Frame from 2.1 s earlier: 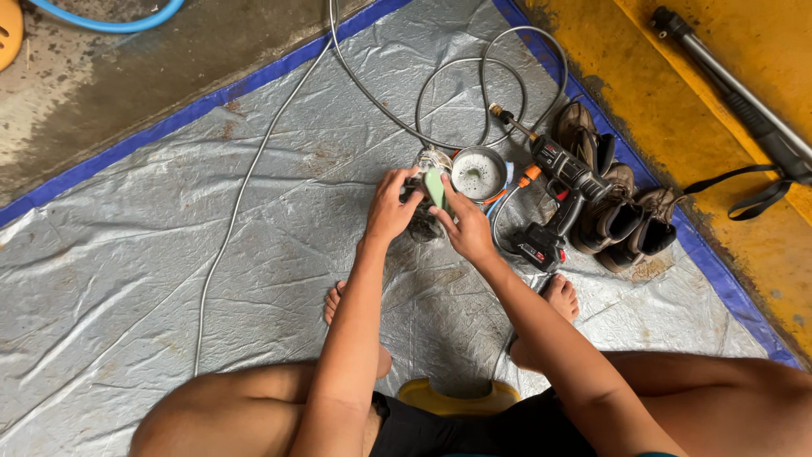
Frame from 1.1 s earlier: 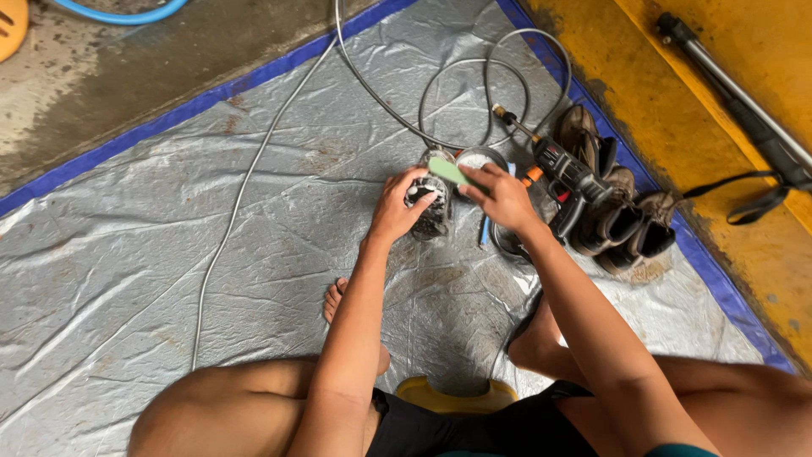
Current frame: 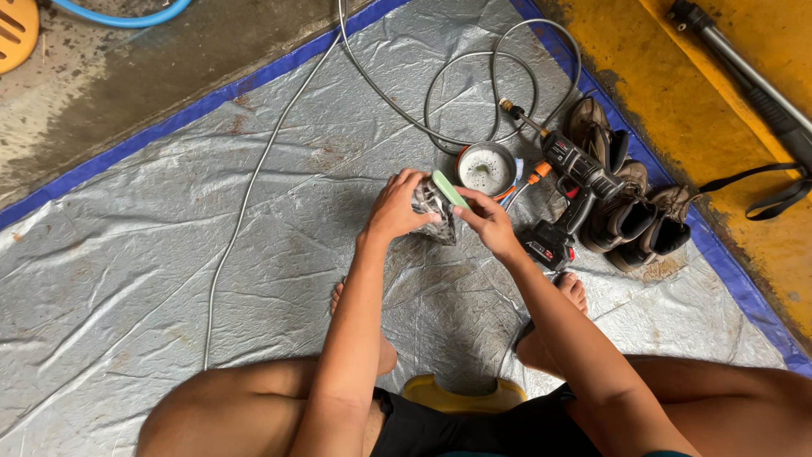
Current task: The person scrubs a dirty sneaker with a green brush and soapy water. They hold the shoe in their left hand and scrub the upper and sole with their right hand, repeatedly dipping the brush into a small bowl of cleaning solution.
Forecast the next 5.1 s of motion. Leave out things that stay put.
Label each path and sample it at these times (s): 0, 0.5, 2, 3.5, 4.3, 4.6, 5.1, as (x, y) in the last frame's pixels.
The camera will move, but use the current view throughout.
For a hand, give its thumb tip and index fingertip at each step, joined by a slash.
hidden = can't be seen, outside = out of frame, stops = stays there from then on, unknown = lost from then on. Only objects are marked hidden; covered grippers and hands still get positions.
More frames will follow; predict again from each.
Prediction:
soapy dark sneaker: (433, 209) (421, 209) (421, 219) (421, 219) (423, 225) (415, 197) (427, 173)
green scrub brush: (450, 192) (497, 179) (471, 217) (424, 227) (454, 198) (453, 125) (462, 86)
left hand: (437, 222)/(430, 177) (410, 231)/(396, 186) (402, 247)/(393, 205) (407, 249)/(395, 206) (407, 249)/(406, 204) (413, 220)/(427, 168) (406, 184)/(440, 131)
right hand: (453, 209)/(455, 189) (489, 194)/(496, 190) (466, 228)/(476, 218) (427, 249)/(427, 223) (438, 215)/(454, 196) (458, 146)/(465, 130) (467, 107)/(474, 85)

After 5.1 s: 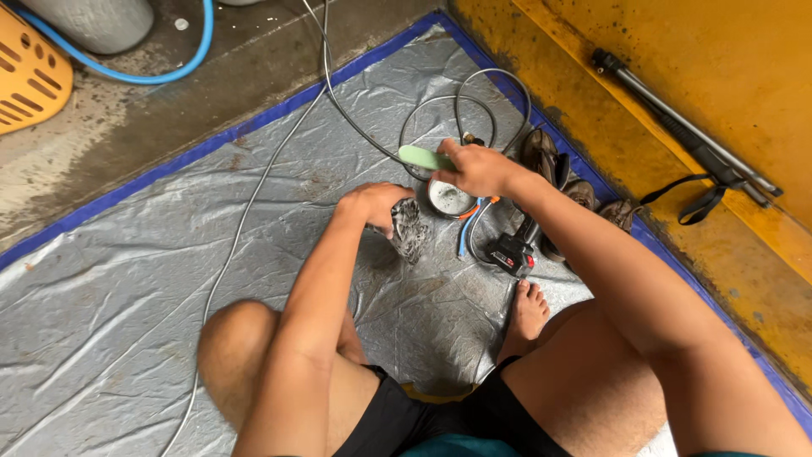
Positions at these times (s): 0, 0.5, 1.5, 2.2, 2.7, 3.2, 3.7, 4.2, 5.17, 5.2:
soapy dark sneaker: (406, 228) (412, 228) (430, 210) (440, 214) (426, 209) (435, 230) (437, 242) (435, 238) stops
green scrub brush: (429, 159) (430, 178) (435, 181) (441, 153) (442, 149) (438, 167) (423, 204) (442, 175) (448, 167) (447, 168)
left hand: (388, 239)/(416, 192) (387, 241)/(422, 189) (421, 218)/(426, 170) (461, 206)/(402, 156) (447, 201)/(394, 180) (453, 217)/(411, 183) (453, 226)/(418, 193) (449, 221)/(409, 187) stops
right hand: (433, 176)/(439, 156) (441, 194)/(440, 173) (426, 223)/(436, 173) (414, 189)/(455, 161) (430, 167)/(444, 151) (440, 181)/(433, 150) (416, 219)/(411, 193) (434, 189)/(436, 165) (437, 185)/(440, 161) (438, 182)/(442, 159)

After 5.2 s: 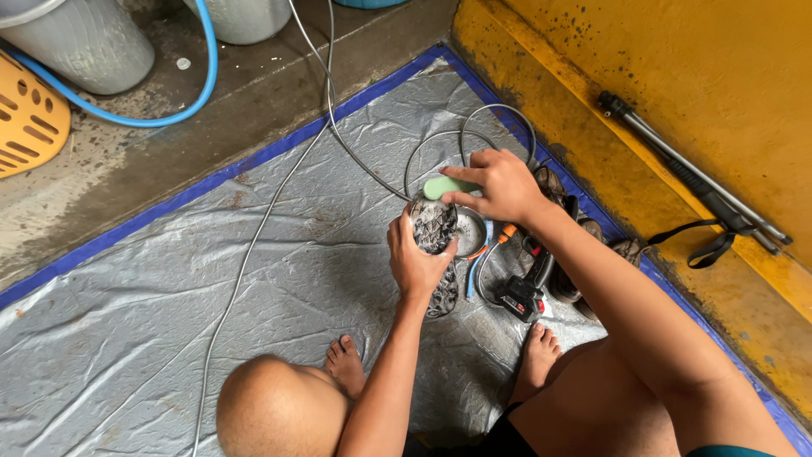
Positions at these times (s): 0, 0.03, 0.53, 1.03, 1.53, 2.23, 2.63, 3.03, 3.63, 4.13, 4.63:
green scrub brush: (450, 187) (449, 187) (444, 217) (455, 211) (457, 198) (455, 202) (447, 215) (463, 193) (462, 197) (446, 219) (447, 214)
right hand: (439, 205)/(442, 181) (441, 202)/(444, 178) (437, 232)/(435, 205) (446, 224)/(444, 199) (452, 213)/(449, 187) (454, 211)/(458, 191) (446, 226)/(451, 206) (462, 198)/(470, 181) (460, 203)/(468, 188) (448, 227)/(451, 211) (447, 221)/(453, 205)

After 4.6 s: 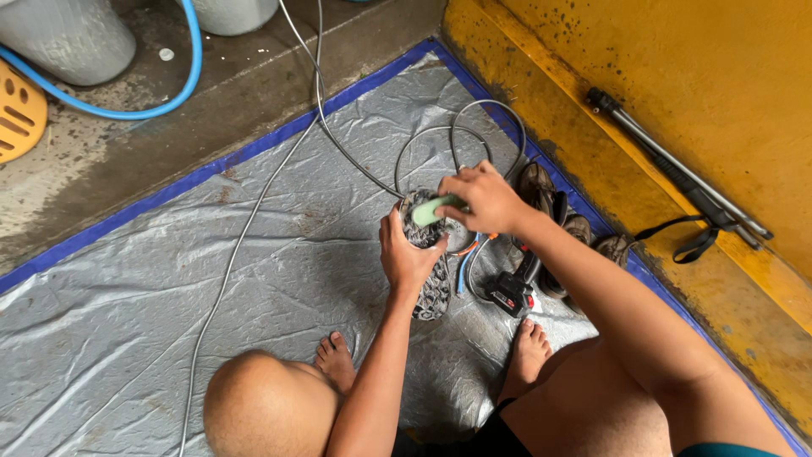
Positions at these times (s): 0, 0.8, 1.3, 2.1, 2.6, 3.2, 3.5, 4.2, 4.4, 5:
green scrub brush: (438, 208) (439, 193) (443, 196) (440, 210) (445, 213) (441, 200) (451, 194) (446, 195) (442, 207) (448, 214)
right hand: (438, 215)/(444, 199) (436, 199)/(447, 186) (435, 200)/(451, 186) (431, 218)/(445, 202) (438, 215)/(450, 198) (433, 187)/(461, 197) (440, 184)/(468, 177) (438, 186)/(469, 180) (427, 196)/(462, 186) (434, 203)/(466, 193)

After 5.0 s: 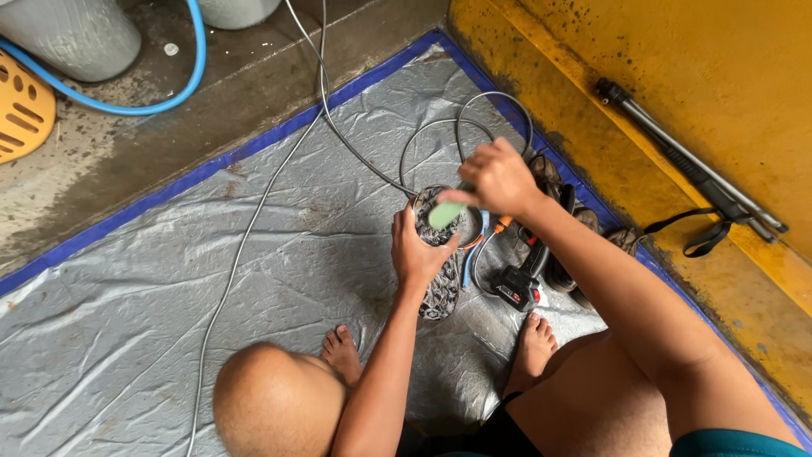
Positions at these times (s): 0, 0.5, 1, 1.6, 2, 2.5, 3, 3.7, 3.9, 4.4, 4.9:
green scrub brush: (452, 208) (458, 210) (455, 188) (456, 185) (446, 218) (446, 186) (444, 191) (446, 178) (439, 190) (450, 204) (462, 197)
right hand: (437, 197)/(469, 187) (444, 198)/(472, 193) (446, 175)/(478, 167) (446, 172)/(481, 163) (435, 211)/(463, 195) (440, 173)/(473, 169) (438, 179)/(471, 177) (438, 170)/(471, 175) (431, 179)/(466, 182) (442, 189)/(474, 189) (456, 182)/(479, 185)

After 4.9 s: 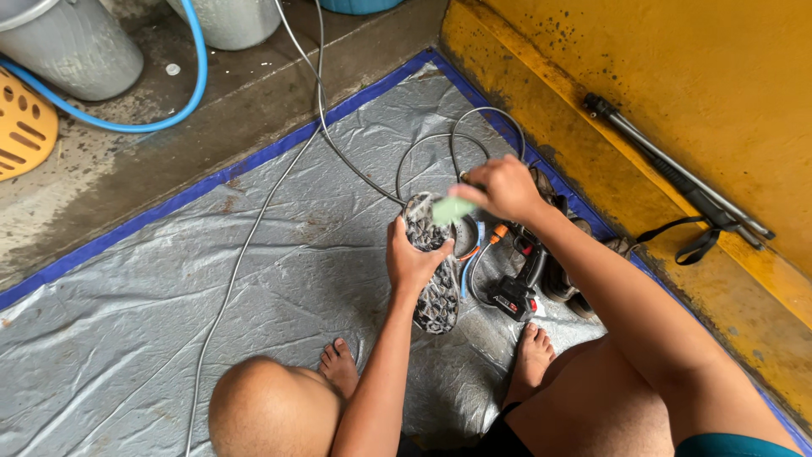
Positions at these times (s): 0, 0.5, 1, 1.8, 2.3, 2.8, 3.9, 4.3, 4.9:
soapy dark sneaker: (431, 261) (429, 263) (432, 259) (433, 251) (433, 227) (430, 235) stops
green scrub brush: (457, 207) (454, 200) (447, 179) (442, 172) (452, 155) (446, 168) (440, 169) (425, 199) (427, 203)
left hand: (450, 245)/(407, 216) (447, 243)/(403, 217) (448, 245)/(406, 214) (453, 244)/(407, 198) (451, 259)/(405, 203) (450, 252)/(402, 205) (450, 256)/(402, 212) stops
right hand: (451, 193)/(474, 195) (447, 187)/(476, 182) (434, 208)/(458, 186) (429, 212)/(439, 197) (437, 180)/(457, 183) (449, 183)/(450, 157) (446, 185)/(446, 161) (425, 211)/(422, 184) (429, 214)/(424, 188)

